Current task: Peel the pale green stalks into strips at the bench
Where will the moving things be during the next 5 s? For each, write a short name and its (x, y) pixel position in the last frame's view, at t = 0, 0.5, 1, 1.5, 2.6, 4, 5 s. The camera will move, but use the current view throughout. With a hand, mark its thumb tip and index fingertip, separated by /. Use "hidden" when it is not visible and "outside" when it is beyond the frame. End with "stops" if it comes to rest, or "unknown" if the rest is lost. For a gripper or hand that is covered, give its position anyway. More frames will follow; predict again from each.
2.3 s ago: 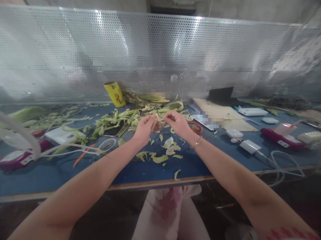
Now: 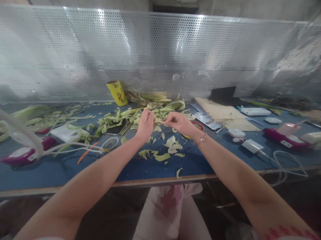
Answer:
left hand: (153, 113)/(152, 118) (153, 112)/(153, 115) (157, 118)/(157, 115) (161, 117)/(161, 118) (164, 119)/(163, 119) (162, 123)/(162, 123) (162, 124)/(165, 121)
right hand: (164, 124)/(169, 124) (167, 118)/(171, 118) (168, 116)/(171, 116) (167, 117)/(168, 117) (168, 118)/(165, 119) (168, 121)/(166, 124) (167, 121)/(165, 122)

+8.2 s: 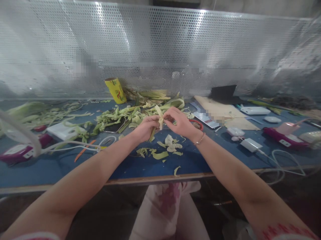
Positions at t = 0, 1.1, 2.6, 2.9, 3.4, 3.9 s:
left hand: (161, 126)/(163, 123) (163, 121)/(165, 122) (162, 118)/(163, 121) (165, 120)/(165, 121) (165, 119)/(165, 118) (162, 117)/(160, 115)
right hand: (165, 121)/(164, 121) (166, 121)/(165, 122) (162, 118)/(163, 116) (166, 117)/(167, 120) (167, 109)/(168, 113) (170, 111)/(167, 111)

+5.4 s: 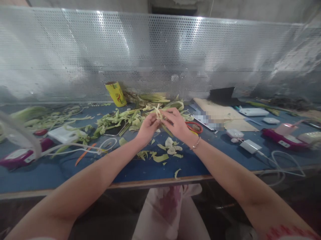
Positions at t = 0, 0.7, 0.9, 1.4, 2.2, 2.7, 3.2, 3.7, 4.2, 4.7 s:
pale green stalk with husk strips: (159, 117) (159, 121) (159, 120) (157, 123) (159, 127) (162, 125) (162, 122) (164, 120) (164, 119) (163, 118)
left hand: (161, 119)/(160, 115) (159, 116)/(159, 122) (160, 116)/(160, 122) (161, 118)/(159, 123) (161, 122)/(164, 124) (165, 130)/(168, 125) (169, 127)/(167, 122) (167, 128)/(165, 121) (165, 123)/(163, 121) (162, 120)/(160, 119)
right hand: (163, 120)/(158, 112) (161, 123)/(158, 117) (160, 122)/(163, 108) (163, 121)/(156, 118) (165, 121)/(162, 124) (165, 120)/(164, 123) (166, 119)/(164, 115) (164, 120)/(164, 117) (166, 117)/(166, 115) (164, 119)/(167, 111)

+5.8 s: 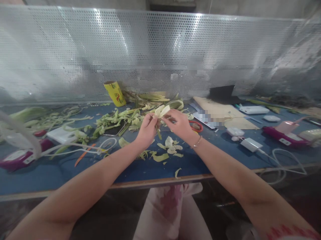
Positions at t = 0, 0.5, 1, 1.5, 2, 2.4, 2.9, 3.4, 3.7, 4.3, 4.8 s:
right hand: (163, 119)/(163, 119) (163, 118)/(161, 118) (161, 119)/(160, 117) (165, 118)/(163, 119) (164, 117)/(166, 117) (162, 116)/(167, 114) (160, 117)/(165, 119) (162, 115)/(166, 115) (165, 112)/(166, 114) (163, 118)/(165, 118) (164, 120)/(159, 119)

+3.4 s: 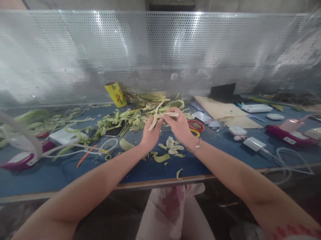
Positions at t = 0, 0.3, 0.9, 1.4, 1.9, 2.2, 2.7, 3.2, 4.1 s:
left hand: (162, 120)/(161, 121) (163, 120)/(161, 126) (162, 118)/(157, 124) (162, 122)/(162, 127) (158, 114)/(158, 124) (156, 118)/(156, 125) (159, 124)/(162, 122) (160, 119)/(157, 119) (156, 115)/(153, 119)
right hand: (163, 115)/(167, 116) (165, 112)/(166, 114) (164, 118)/(165, 118) (165, 121)/(159, 119) (162, 123)/(157, 118) (158, 127)/(157, 118) (161, 123)/(160, 124) (162, 117)/(165, 118) (164, 121)/(163, 116)

